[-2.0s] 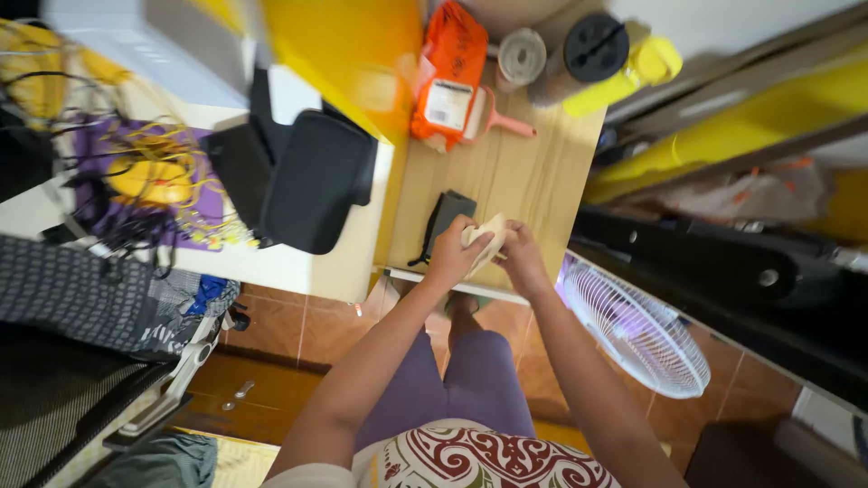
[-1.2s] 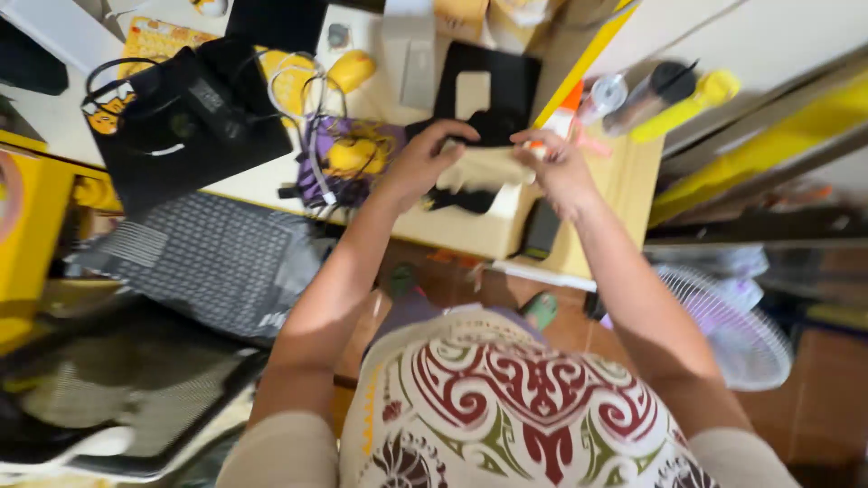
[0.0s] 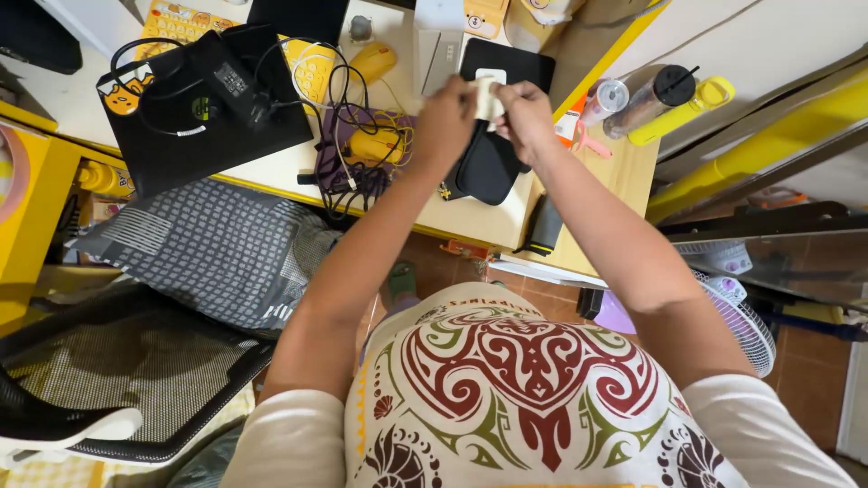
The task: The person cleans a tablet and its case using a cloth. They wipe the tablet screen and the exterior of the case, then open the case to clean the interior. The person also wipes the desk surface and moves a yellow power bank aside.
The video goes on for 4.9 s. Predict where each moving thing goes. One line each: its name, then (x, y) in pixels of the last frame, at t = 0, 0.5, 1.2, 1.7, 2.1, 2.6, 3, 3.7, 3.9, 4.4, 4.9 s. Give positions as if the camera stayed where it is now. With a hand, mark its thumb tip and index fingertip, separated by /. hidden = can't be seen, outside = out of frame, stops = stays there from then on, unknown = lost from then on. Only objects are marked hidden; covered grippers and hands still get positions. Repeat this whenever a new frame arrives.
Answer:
small beige cloth: (487, 99) (481, 108) (469, 135) (462, 141) (449, 71) (492, 69) (501, 76) hidden hidden hidden hidden
black rounded pouch: (488, 168) (488, 168) (488, 168) (498, 158) (529, 126) (516, 96) (502, 114) (508, 123) (509, 128) (513, 139) (543, 137)
left hand: (476, 90)/(465, 93) (472, 100)/(464, 95) (466, 125)/(448, 108) (457, 148)/(463, 135) (452, 89)/(454, 61) (484, 84)/(494, 58) (474, 94)/(497, 76) (484, 138)/(495, 126) (479, 144)/(492, 130) (501, 139)/(514, 109) (525, 143)/(528, 125)
right hand: (495, 88)/(504, 96) (491, 101)/(488, 95) (487, 125)/(488, 121) (478, 137)/(542, 109) (499, 141)/(560, 87) (550, 79)/(513, 91) (534, 93)/(492, 102) (532, 96)/(491, 101) (534, 102)/(491, 105) (549, 127)/(511, 122) (562, 149)/(537, 142)

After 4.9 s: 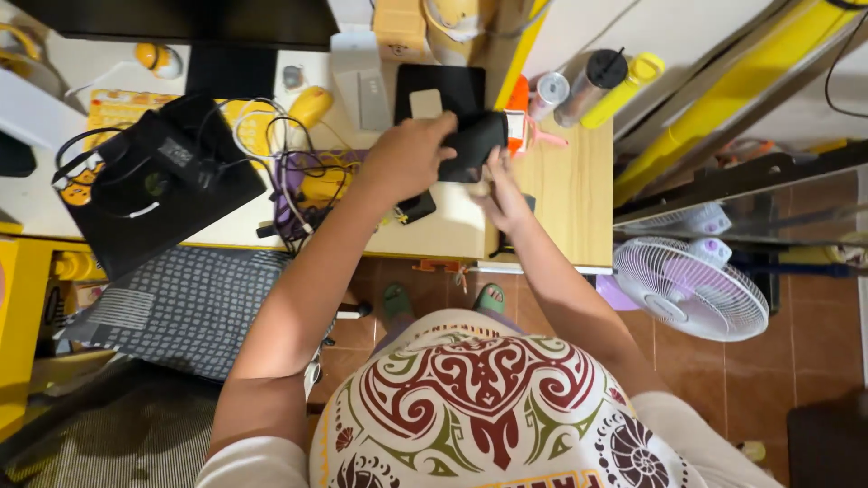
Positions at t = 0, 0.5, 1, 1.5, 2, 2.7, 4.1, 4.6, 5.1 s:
black rounded pouch: (473, 145) (570, 222) (560, 213) stops
gray cloth with yellow trim: (522, 211) (522, 211) (531, 200) (505, 172) (383, 102) (491, 152) (357, 97) (365, 93) (389, 116)
small white power bank: (426, 104) (426, 104) (426, 104) (426, 104) (426, 104) (432, 105) (393, 142) (388, 142) (363, 85)
left hand: (449, 159)/(448, 141) (535, 203)/(534, 195) (461, 181)/(455, 154) (442, 166)/(419, 146) (397, 104)/(409, 113) (455, 125)/(417, 99) (361, 113)/(395, 112) (369, 114)/(388, 129) (378, 79)/(376, 66)
right hand: (495, 152)/(474, 149) (567, 212)/(580, 209) (505, 225)/(533, 203) (522, 186)/(526, 170) (418, 126)/(409, 118) (504, 171)/(521, 157) (376, 112)/(382, 102) (375, 96)/(379, 89) (409, 112)/(392, 111)

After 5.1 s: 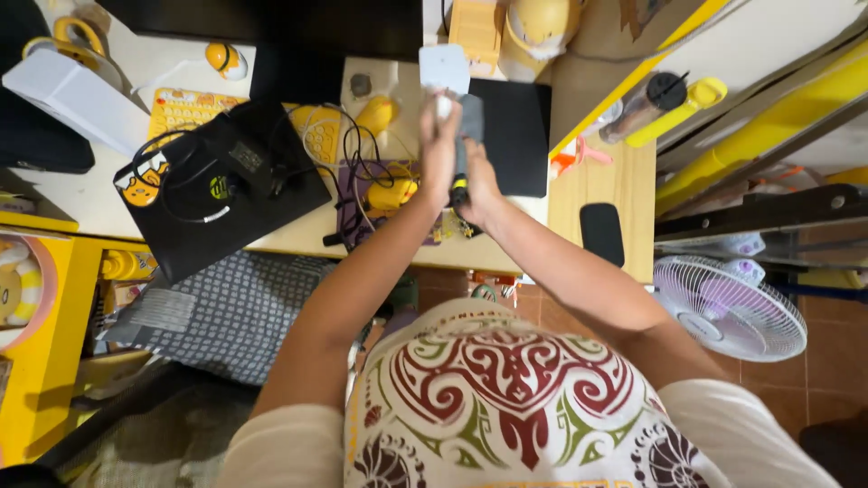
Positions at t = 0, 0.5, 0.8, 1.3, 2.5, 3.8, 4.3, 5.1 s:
gray cloth with yellow trim: (467, 142) (471, 193) (471, 165) (462, 182) (640, 332) (488, 189) (494, 210) (495, 158)
small white power bank: (442, 111) (459, 142) hidden hidden (638, 223) (577, 234) stops
black phone with charm: (471, 224) (471, 224) hidden hidden hidden (453, 201) (473, 190) (479, 189)
left hand: (454, 104)/(449, 90) (470, 131)/(464, 109) (456, 128)/(453, 130) (481, 147)/(478, 148) (610, 234)/(627, 223) (444, 176)/(432, 179) (462, 156)/(486, 171) (444, 124)/(490, 121)
right hand: (473, 133)/(454, 131) (476, 147)/(451, 153) (472, 159)/(475, 149) (474, 164)/(486, 150) (659, 325)/(648, 323) (490, 173)/(496, 161) (497, 199)/(494, 184) (492, 150)/(494, 129)

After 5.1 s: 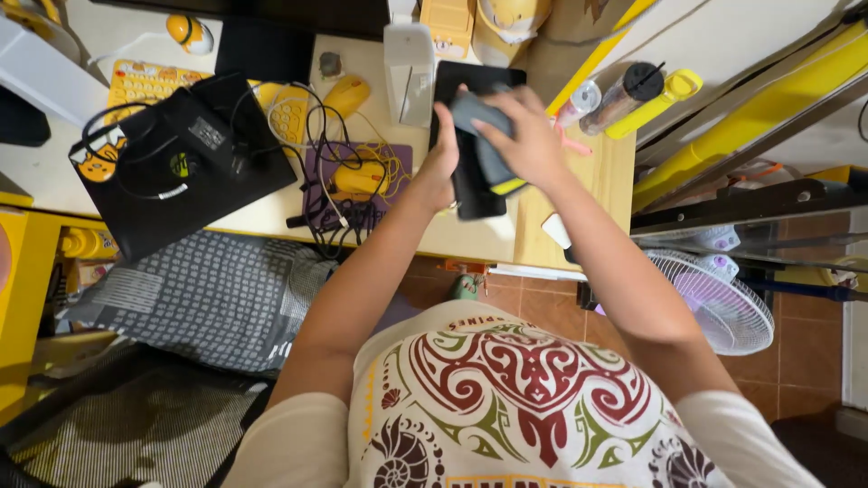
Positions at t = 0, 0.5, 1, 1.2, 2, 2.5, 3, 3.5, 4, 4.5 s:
gray cloth with yellow trim: (487, 138) (431, 156) (467, 192) (475, 202) (548, 254) (539, 261) (533, 274) (534, 274) (512, 175) (514, 176)
black phone with charm: (471, 169) (429, 165) (465, 176) (475, 190) (507, 212) (496, 220) (478, 227) (482, 228) (471, 250) (471, 250)
tablet in black folio case: (480, 89) (480, 89) (480, 89) (480, 89) (480, 89) (480, 89) (480, 89) (480, 89) (480, 89) (489, 120)
left hand: (433, 100)/(482, 100) (392, 108)/(437, 102) (428, 147)/(433, 154) (429, 159)/(431, 164) (495, 224)/(483, 220) (486, 233)/(472, 227) (463, 239)/(453, 231) (468, 238)/(469, 227) (449, 154)/(446, 148) (469, 134)/(433, 145)
right hand: (484, 130)/(487, 107) (440, 166)/(431, 133) (472, 195)/(463, 178) (469, 200)/(456, 192) (561, 245)/(555, 232) (549, 256)/(544, 239) (541, 270)/(535, 252) (540, 270)/(536, 253) (514, 166)/(522, 147) (524, 170)/(538, 157)

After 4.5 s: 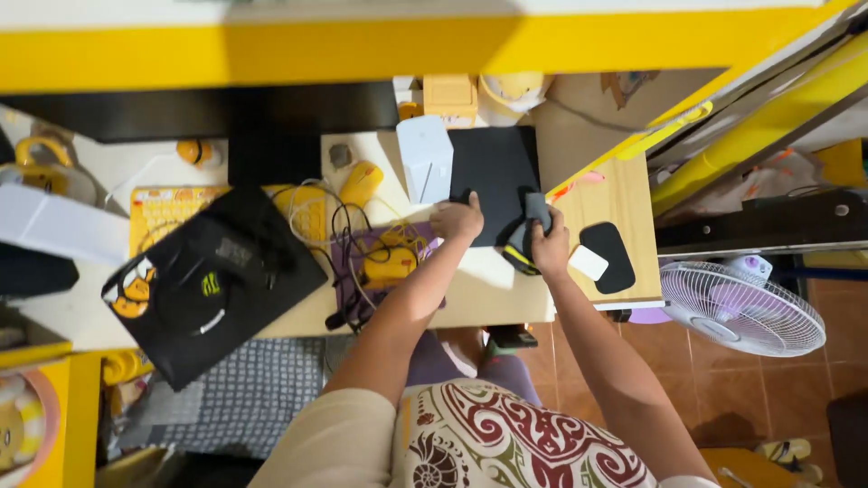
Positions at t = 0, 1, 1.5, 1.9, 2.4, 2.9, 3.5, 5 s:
gray cloth with yellow trim: (528, 230) (517, 289) (469, 239) (465, 218) (483, 216) (506, 248) (536, 241) (574, 261)
tablet in black folio case: (494, 183) (498, 276) (501, 264) (503, 273) stops
left hand: (475, 195)/(440, 211) (469, 286)/(442, 283) (459, 302)/(447, 297) (482, 262)/(469, 234) (511, 263)/(497, 216) (488, 248)/(495, 220) (517, 240)/(528, 218) (546, 334)/(548, 297)
right hand: (537, 223)/(549, 207) (527, 313)/(515, 286) (476, 248)/(462, 230) (467, 241)/(457, 216) (487, 245)/(486, 211) (506, 257)/(499, 229) (533, 251)/(536, 220) (576, 251)/(572, 229)

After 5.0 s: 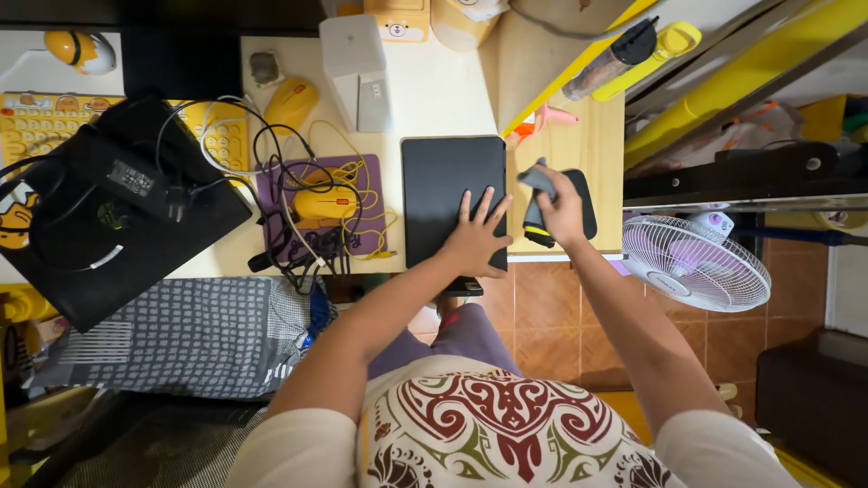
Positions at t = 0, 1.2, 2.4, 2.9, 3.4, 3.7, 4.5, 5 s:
gray cloth with yellow trim: (538, 203) (480, 237) (375, 171) (324, 150) (461, 200) (427, 189) (448, 163) (482, 166)
left hand: (502, 278)/(508, 240) (452, 296)/(440, 267) (307, 226)/(296, 191) (316, 224)/(307, 190) (311, 225)/(304, 190) (308, 219)/(302, 183) (473, 197)/(458, 155) (481, 187)/(497, 172)
right hand: (542, 193)/(539, 169) (479, 263)/(461, 250) (381, 176)/(373, 151) (337, 162)/(317, 129) (469, 213)/(441, 205) (438, 195)/(411, 176) (488, 191)/(481, 161) (528, 169)/(524, 146)

